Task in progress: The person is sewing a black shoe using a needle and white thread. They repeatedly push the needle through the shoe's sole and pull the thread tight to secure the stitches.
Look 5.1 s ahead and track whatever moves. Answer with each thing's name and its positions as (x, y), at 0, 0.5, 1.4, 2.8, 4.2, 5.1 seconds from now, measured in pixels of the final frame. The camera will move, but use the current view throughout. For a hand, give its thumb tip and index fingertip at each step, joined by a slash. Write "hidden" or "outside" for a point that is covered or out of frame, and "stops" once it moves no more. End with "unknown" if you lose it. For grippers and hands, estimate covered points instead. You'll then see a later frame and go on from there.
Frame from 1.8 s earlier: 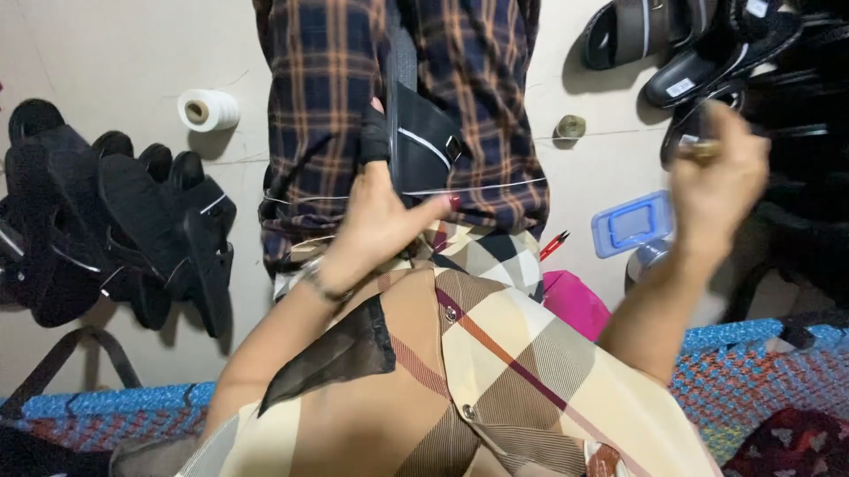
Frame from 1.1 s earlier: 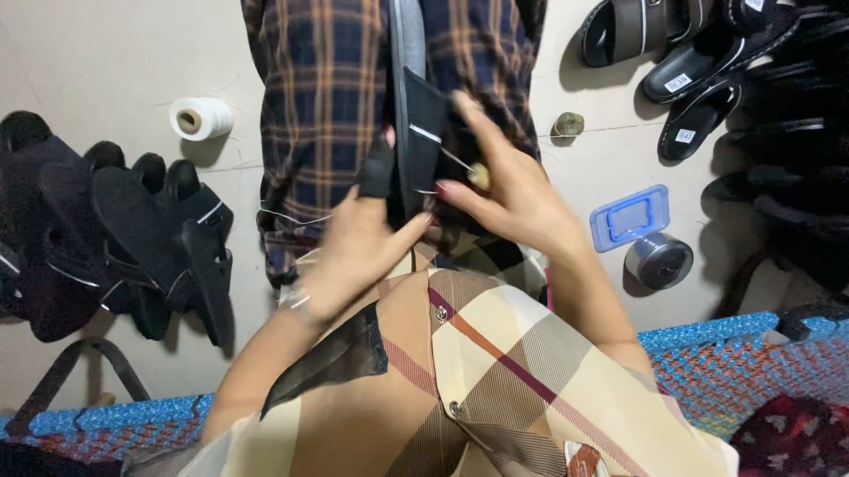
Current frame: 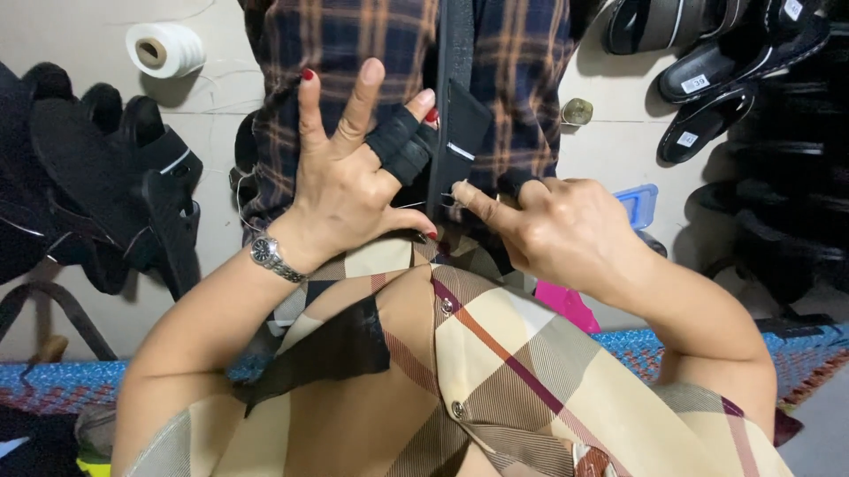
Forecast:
black slide sandal with white stripe: (456, 122) (457, 119) (445, 114) (453, 113) (449, 106) (462, 86)
wooden-handled sewing awl: (496, 199) (467, 186) (461, 186) (528, 215) (521, 215) (672, 172)
white sewing thread: (417, 204) (417, 204) (393, 220) (454, 193) (454, 193) (433, 199)
left hand: (437, 241)/(409, 158) (442, 238)/(409, 141) (355, 254)/(360, 236) (443, 227)/(405, 160) (396, 236)/(377, 218) (211, 188)/(215, 179)
right hand: (504, 220)/(460, 188) (469, 201)/(461, 182) (464, 204)/(472, 195) (485, 228)/(497, 199) (501, 221)/(507, 180) (663, 156)/(666, 154)

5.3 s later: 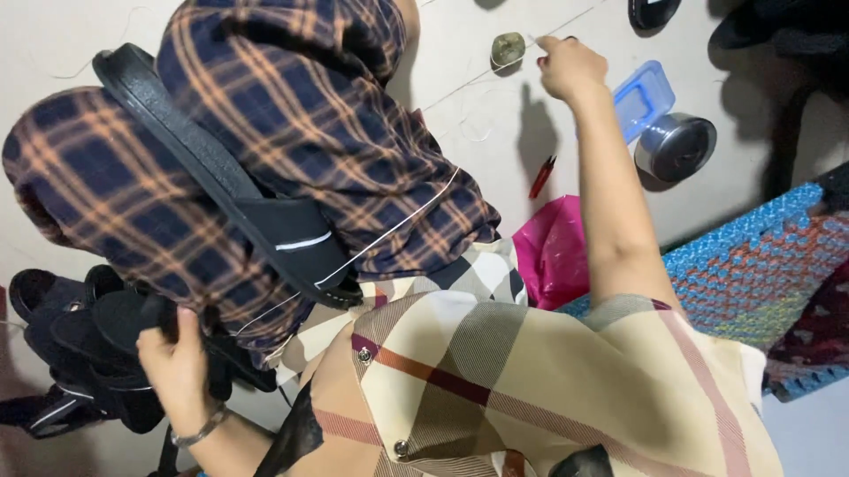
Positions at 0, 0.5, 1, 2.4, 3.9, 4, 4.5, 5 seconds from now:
black slide sandal with white stripe: (232, 186) (232, 186) (246, 217) (263, 225) (264, 210) stops
wooden-handled sewing awl: (547, 78) (489, 50) (341, 245) (313, 277) (834, 62) (818, 75) (348, 267) (396, 127)
white sewing thread: (365, 249) (368, 240) (368, 240) (360, 224) (365, 242) (366, 241) (333, 256) (343, 243)
left hand: (184, 307)/(174, 312) (216, 313)/(138, 276) (317, 318)/(210, 214) (295, 311)/(282, 294) (108, 350)/(68, 377) (111, 345)/(73, 361) (283, 345)/(278, 325) (237, 358)/(248, 355)
right hand: (545, 61)/(542, 45) (488, 58)/(478, 48) (352, 254)/(300, 255) (325, 288)/(314, 276) (798, 27)/(792, 36) (757, 52)/(751, 73) (318, 308)/(328, 302) (374, 154)/(372, 124)

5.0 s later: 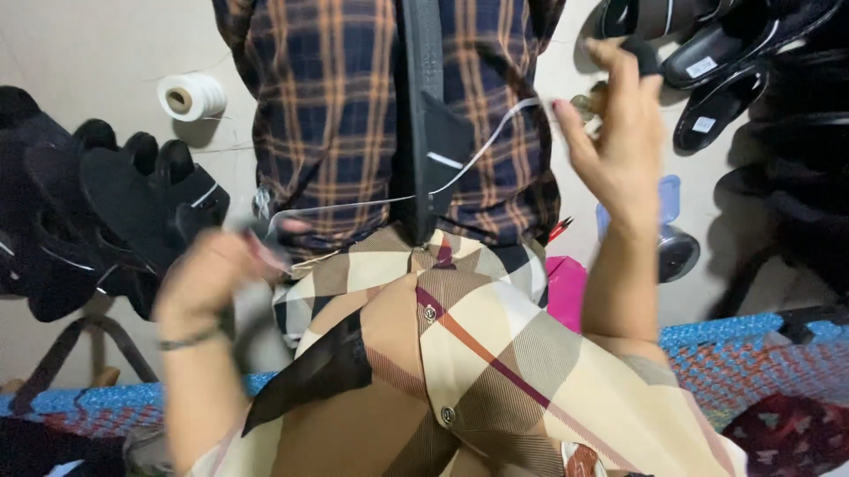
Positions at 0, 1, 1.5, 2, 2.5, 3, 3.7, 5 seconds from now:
wooden-handled sewing awl: (597, 98) (505, 184) (456, 176) (456, 187) (549, 222) (524, 193) (490, 192) (627, 203)
white sewing thread: (431, 193) (438, 188) (438, 188) (421, 192) (441, 191) (449, 193) (448, 191) (439, 192)
left hand: (283, 254)/(288, 258) (431, 234)/(419, 100) (438, 225)/(406, 121) (407, 209)/(405, 190) (418, 217)/(386, 166) (443, 229)/(408, 157) (448, 218)/(413, 146) (310, 198)/(228, 221)
right hand: (557, 114)/(578, 87) (518, 202)/(456, 167) (459, 195)/(451, 175) (469, 198)/(462, 187) (548, 237)/(531, 198) (475, 197)/(494, 168) (490, 200)/(488, 188) (667, 175)/(658, 176)

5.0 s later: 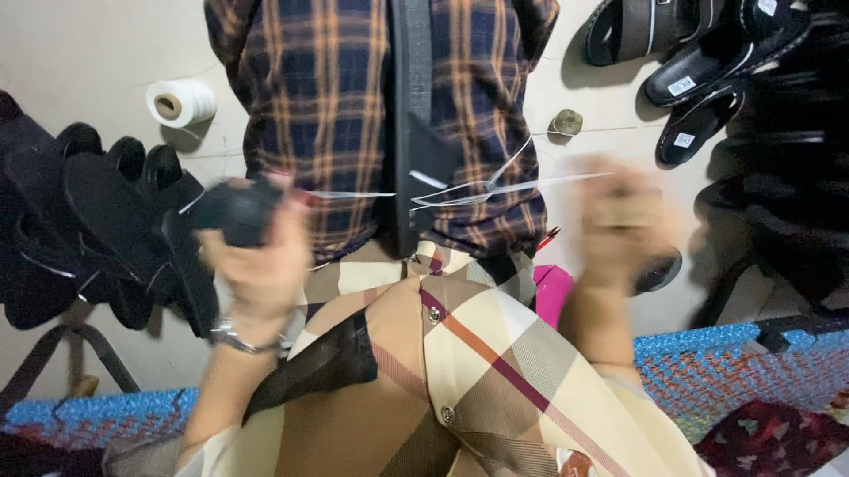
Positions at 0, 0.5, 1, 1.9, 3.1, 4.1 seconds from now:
black slide sandal with white stripe: (415, 126) (415, 126) (426, 135) (435, 122) (440, 124) (445, 125)
wooden-handled sewing awl: (613, 215) (492, 203) (513, 149) (490, 183) (452, 193) (585, 187)
left hand: (301, 205)/(218, 227) (384, 252)/(329, 263) (397, 264)/(359, 287) (425, 244)/(418, 103) (421, 228)/(405, 206) (448, 227)/(402, 163)
right hand: (651, 189)/(642, 190) (478, 222)/(483, 209) (469, 135)/(485, 146) (505, 193)/(453, 171) (470, 206)/(451, 192) (525, 223)/(538, 183)

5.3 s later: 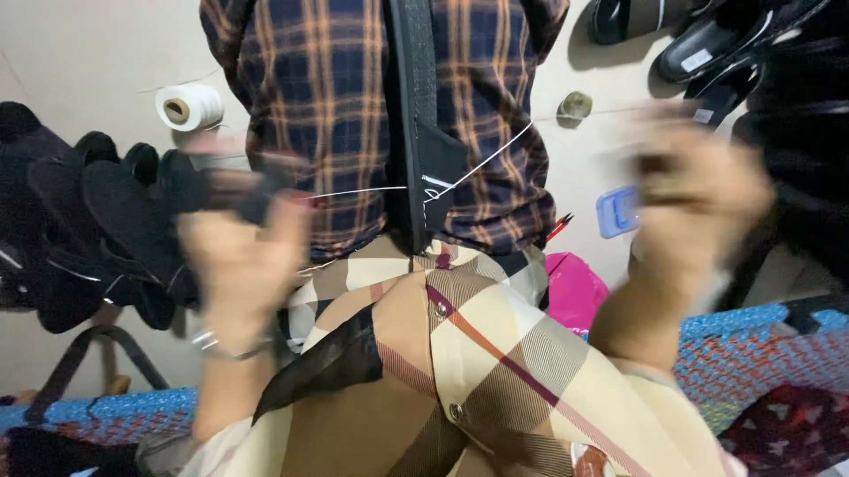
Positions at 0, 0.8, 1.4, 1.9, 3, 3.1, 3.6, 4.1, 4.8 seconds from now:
black slide sandal with white stripe: (419, 126) (420, 115) (426, 105) (425, 104) (433, 109) (427, 108) (427, 113) (426, 114) (433, 102)
wooden-handled sewing awl: (661, 179) (562, 111) (493, 162) (477, 168) (450, 168) (457, 170) (462, 173) (458, 174) (477, 183)
white sewing thread: (432, 196) (430, 183) (430, 182) (430, 182) (419, 187) (412, 211) (414, 207) (413, 197) (414, 183)
left hand: (287, 195)/(227, 176) (357, 280)/(337, 288) (414, 235)/(397, 83) (428, 238)/(405, 93) (412, 204)/(407, 182) (423, 217)/(408, 191) (418, 223)/(407, 202) (407, 205)/(404, 190) (426, 217)/(386, 184)
right hand: (700, 171)/(711, 138) (507, 102)/(522, 96) (499, 174)/(450, 153) (477, 189)/(441, 160) (467, 182)/(453, 167) (464, 181)/(445, 167) (470, 187)/(439, 174) (472, 187)/(439, 176) (499, 199)/(447, 180)

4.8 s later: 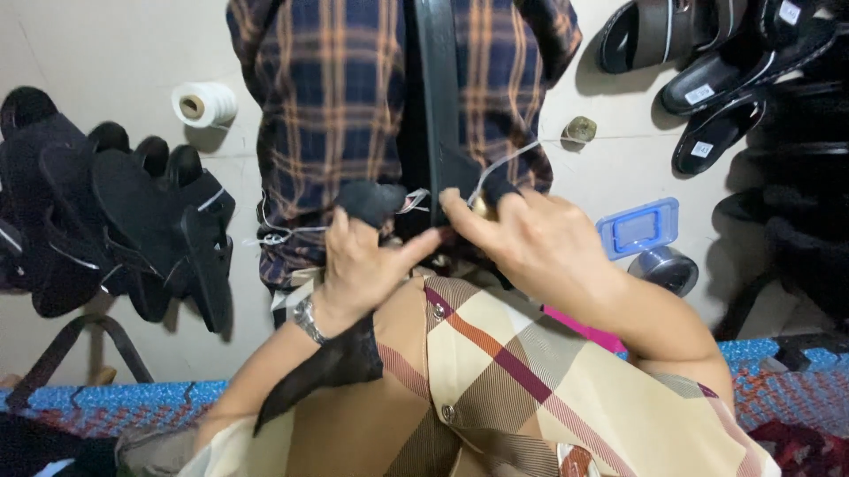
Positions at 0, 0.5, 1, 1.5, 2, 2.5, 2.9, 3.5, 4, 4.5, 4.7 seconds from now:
black slide sandal with white stripe: (442, 126) (434, 127) (432, 126) (429, 133) (429, 133) (431, 134) (432, 133) (430, 146) (428, 149) (438, 129) (441, 131)
wooden-handled sewing awl: (478, 204) (508, 204) (486, 190) (704, 198) (517, 200) (522, 181) (530, 186) (505, 178) (508, 213) (496, 190) (491, 192)
white sewing thread: (418, 200) (435, 201) (445, 197) (445, 199) (435, 195) (434, 195) (434, 193) (438, 189) (430, 202) (438, 202) (438, 202)
left hand: (427, 233)/(391, 199) (436, 245)/(397, 162) (408, 228)/(395, 183) (282, 176)/(259, 164) (392, 219)/(385, 244) (385, 236)/(358, 249) (402, 208)/(377, 197) (441, 255)/(388, 248) (194, 176)/(162, 177) (418, 257)/(416, 112) (424, 255)/(421, 118)
right hand: (498, 222)/(449, 200) (468, 219)/(486, 208) (498, 200)/(492, 189) (667, 178)/(687, 140) (471, 213)/(467, 216) (481, 186)/(475, 193) (490, 183)/(488, 189) (458, 161)/(465, 174) (529, 220)/(493, 187) (493, 207)/(452, 184) (507, 211)/(453, 183)

